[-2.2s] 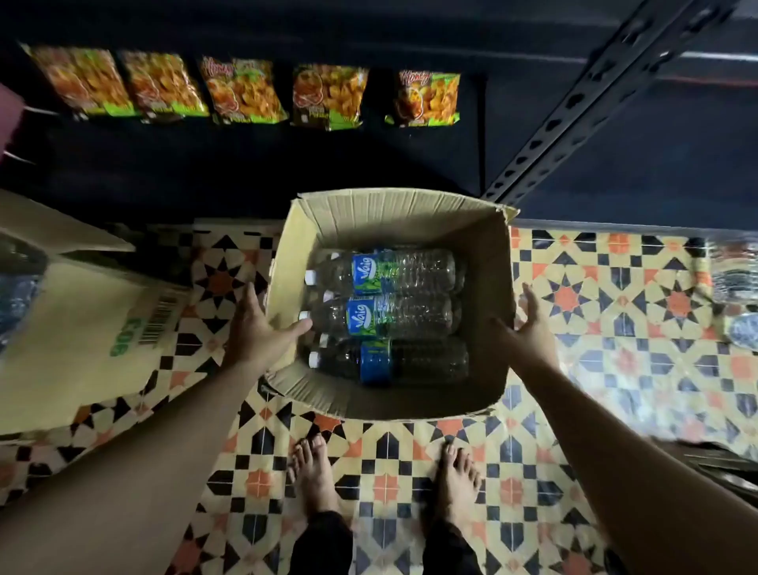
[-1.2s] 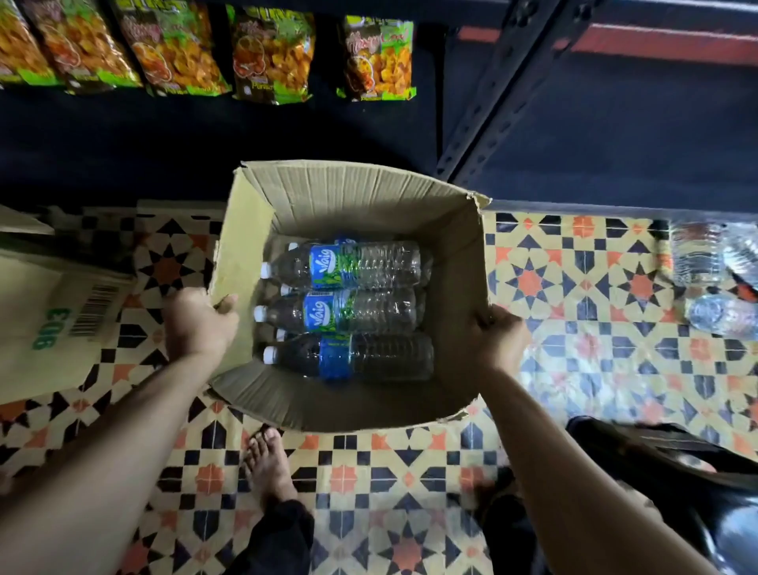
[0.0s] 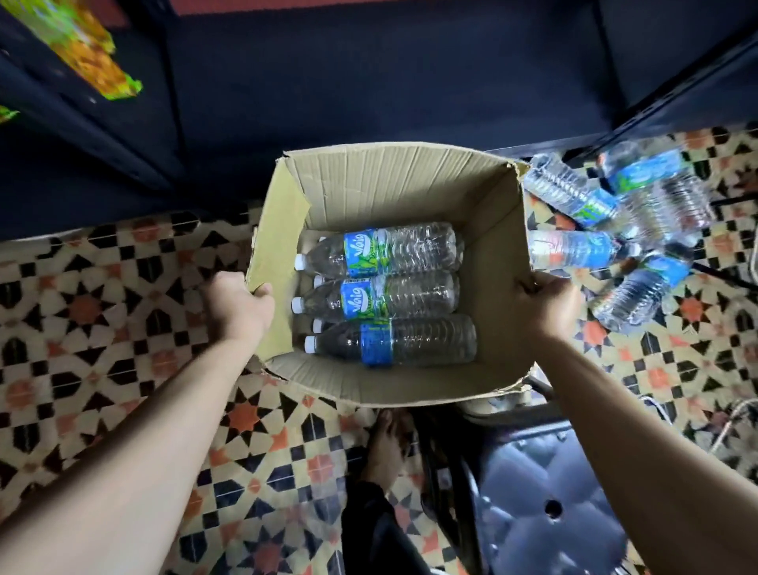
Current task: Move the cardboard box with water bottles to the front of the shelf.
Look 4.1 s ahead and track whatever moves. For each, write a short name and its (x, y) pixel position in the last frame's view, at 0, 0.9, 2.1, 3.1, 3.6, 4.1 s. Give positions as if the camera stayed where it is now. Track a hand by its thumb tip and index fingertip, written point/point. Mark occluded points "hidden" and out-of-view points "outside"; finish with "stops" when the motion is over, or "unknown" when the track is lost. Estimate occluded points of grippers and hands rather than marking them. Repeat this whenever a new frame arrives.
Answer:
open cardboard box: (393, 275) (425, 257) (442, 260) (466, 254) (464, 260) (463, 266)
left hand: (262, 286)/(254, 301) (313, 277)/(300, 295) (329, 270)/(322, 290) (361, 256)/(352, 272) (356, 257)/(348, 268) (359, 277)/(345, 282)
right hand: (524, 290)/(539, 305) (547, 254)/(542, 258) (549, 259)/(546, 264) (562, 232)/(567, 251) (561, 232)/(557, 239) (567, 239)/(557, 241)

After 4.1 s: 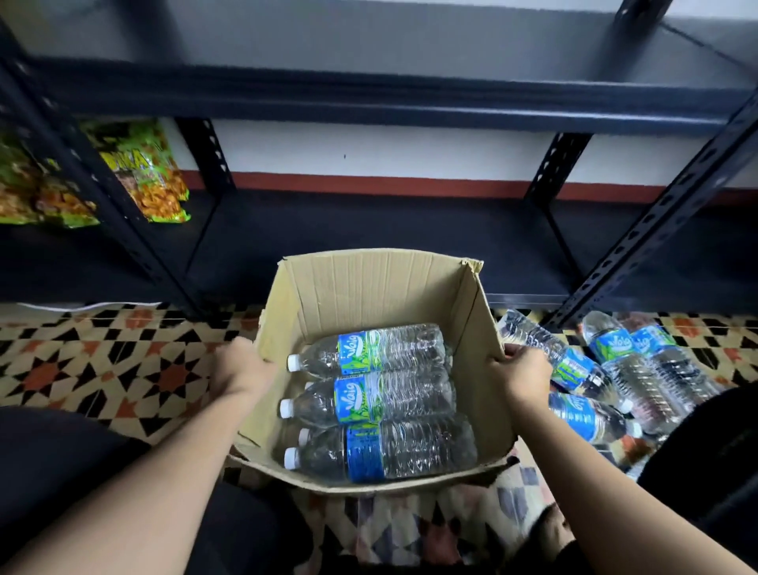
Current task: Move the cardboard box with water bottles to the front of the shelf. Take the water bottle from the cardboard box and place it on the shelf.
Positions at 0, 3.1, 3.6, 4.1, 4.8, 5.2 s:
clear water bottle with blue label: (383, 451) (383, 452) (375, 435) (383, 308) outside outside
clear water bottle with blue label: (370, 400) (370, 396) (386, 372) (439, 246) outside outside
left hand: (270, 362)/(256, 366) (403, 415)/(414, 425) (398, 395)/(399, 407) (429, 315)/(383, 291) (558, 55)/outside outside
right hand: (497, 363)/(487, 364) (397, 424)/(390, 372) (408, 398)/(406, 354) (430, 302)/(452, 276) (558, 75)/(621, 35) outside

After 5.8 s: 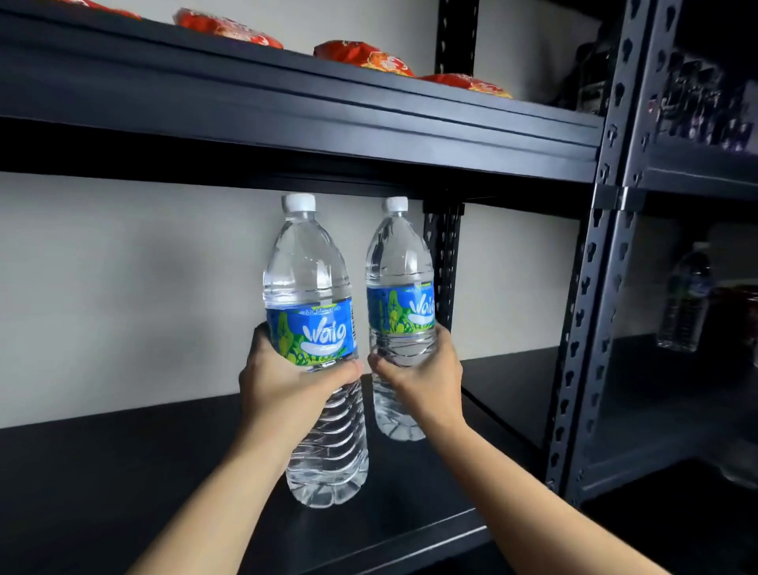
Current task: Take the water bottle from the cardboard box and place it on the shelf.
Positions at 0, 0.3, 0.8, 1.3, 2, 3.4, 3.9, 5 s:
clear water bottle with blue label: (314, 352) (314, 348) (312, 344) (315, 340) (327, 327) (315, 318) stops
clear water bottle with blue label: (402, 320) (413, 302) (409, 318) (403, 313) (397, 317) stops
left hand: (362, 369)/(308, 332) (356, 362)/(310, 327) (353, 364)/(308, 329) (358, 361)/(311, 325) (363, 347)/(322, 314) (334, 383)/(308, 371) (345, 392)/(316, 379) (346, 392)/(317, 381)
right hand: (372, 355)/(416, 324) (378, 330)/(417, 312) (376, 346)/(413, 331) (366, 346)/(402, 339) (395, 418)/(410, 396) (395, 416)/(415, 394) stops

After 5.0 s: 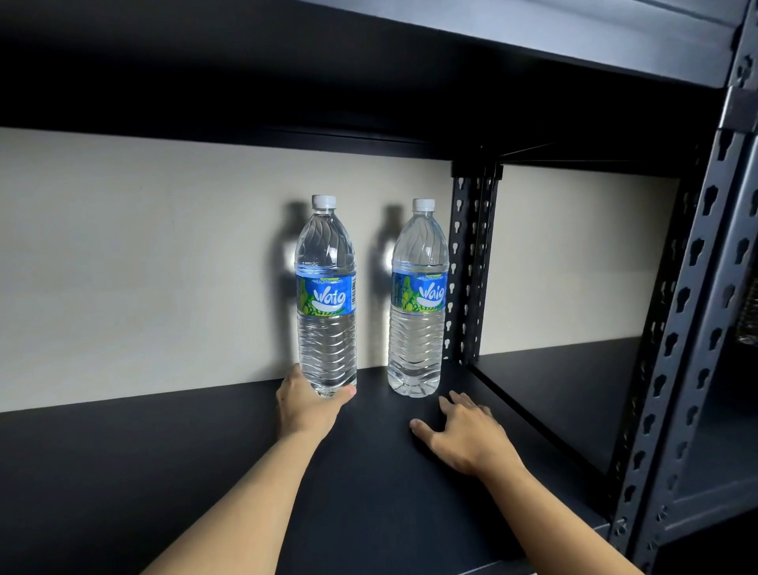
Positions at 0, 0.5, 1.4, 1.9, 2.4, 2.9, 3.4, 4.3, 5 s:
clear water bottle with blue label: (326, 300) (302, 301) stops
clear water bottle with blue label: hidden hidden outside outside outside outside outside hidden (49, 433)
left hand: (356, 388)/(324, 374) (337, 411)/(284, 382) outside outside unknown
right hand: (413, 418)/(441, 394) (415, 420)/(440, 399) outside outside outside outside outside unknown

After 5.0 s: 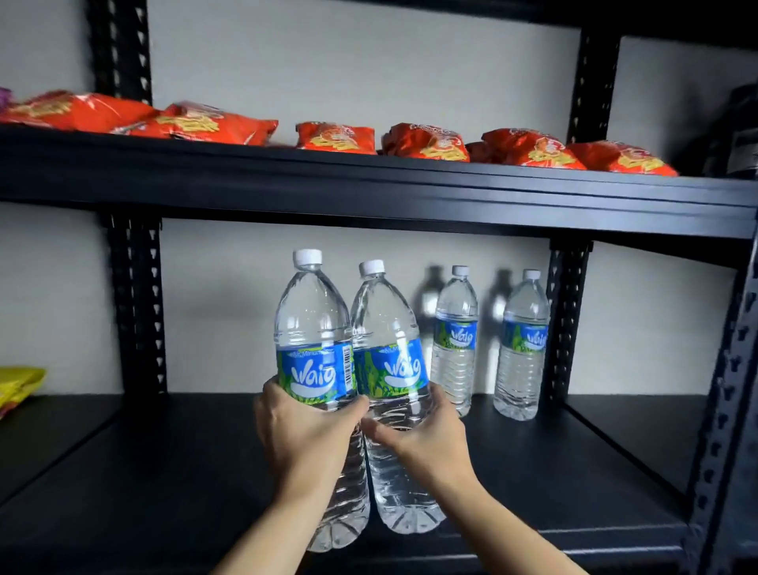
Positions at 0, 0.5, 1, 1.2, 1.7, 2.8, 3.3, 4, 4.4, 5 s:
clear water bottle with blue label: (393, 395) (397, 336) (388, 344) stops
clear water bottle with blue label: (320, 397) (317, 346) (312, 353) (308, 350) (311, 348) (317, 330) (317, 341) (309, 338) stops
left hand: (365, 394)/(302, 381) (354, 358)/(307, 338) (349, 367)/(304, 347) (344, 367)/(299, 346) (348, 363)/(302, 344) (349, 343)/(311, 329) (346, 353)/(310, 338) (333, 391)/(301, 375) (332, 400)/(302, 378) (331, 399)/(306, 382)
right hand: (358, 420)/(401, 381) (368, 354)/(405, 342) (361, 365)/(393, 349) (359, 362)/(393, 347) (359, 363)/(395, 347) (376, 431)/(397, 412) (376, 432)/(395, 415) (379, 427)/(403, 407) stops

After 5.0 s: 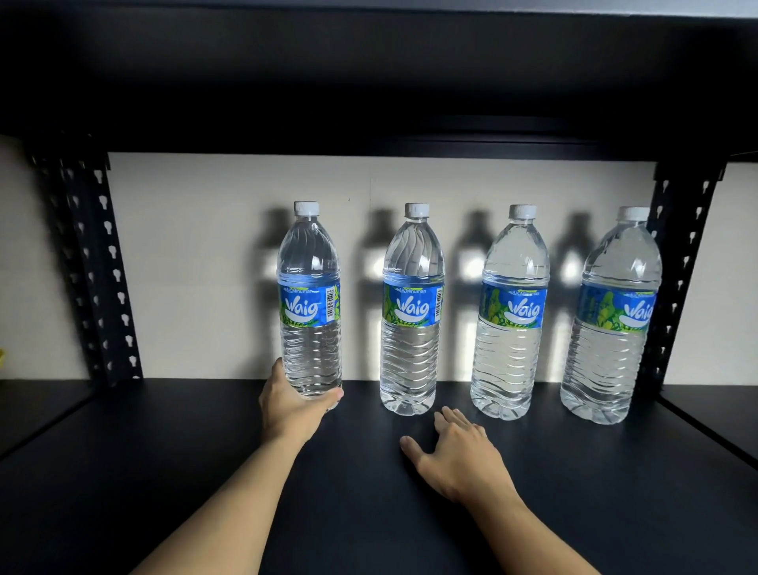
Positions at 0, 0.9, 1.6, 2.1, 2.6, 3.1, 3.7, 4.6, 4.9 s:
left hand: (339, 392)/(306, 368) (312, 449)/(253, 400) outside unknown
right hand: (405, 432)/(435, 405) (412, 442)/(436, 448) outside outside outside outside outside unknown

